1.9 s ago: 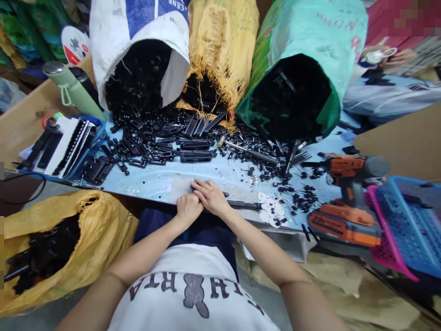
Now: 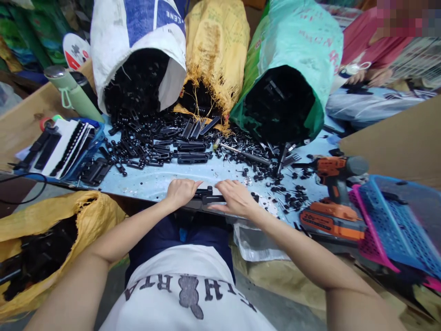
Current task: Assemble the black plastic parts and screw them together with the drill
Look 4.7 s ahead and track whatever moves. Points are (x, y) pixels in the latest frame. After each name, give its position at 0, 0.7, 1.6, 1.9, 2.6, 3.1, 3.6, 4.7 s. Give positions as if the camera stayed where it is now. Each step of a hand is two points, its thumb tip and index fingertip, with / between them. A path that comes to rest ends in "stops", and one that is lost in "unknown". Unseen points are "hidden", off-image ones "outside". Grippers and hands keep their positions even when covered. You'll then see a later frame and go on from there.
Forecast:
long black plastic assembly: (201, 192) (202, 189) (196, 161) stops
long black plastic assembly: (218, 199) (202, 196) (195, 167) stops
black plastic housing: hidden hidden hidden hidden (269, 88) (211, 180) (215, 182) (205, 188)
small black plastic insert: hidden hidden hidden (166, 156) (173, 163) (191, 178) (200, 179) hidden
left hand: (201, 183)/(191, 187) (203, 208)/(205, 187) (171, 159)/(173, 153) (166, 157)/(165, 154) (175, 167)/(177, 158) (197, 176)/(200, 165) (204, 178)/(207, 167) (200, 189)/(206, 185)
right hand: (211, 205)/(218, 193) (183, 168)/(182, 162) (208, 130)/(205, 125) (217, 127)/(224, 120) (255, 88)/(266, 91) (208, 175)/(204, 160) (212, 179)/(207, 163) (286, 155)/(292, 153)

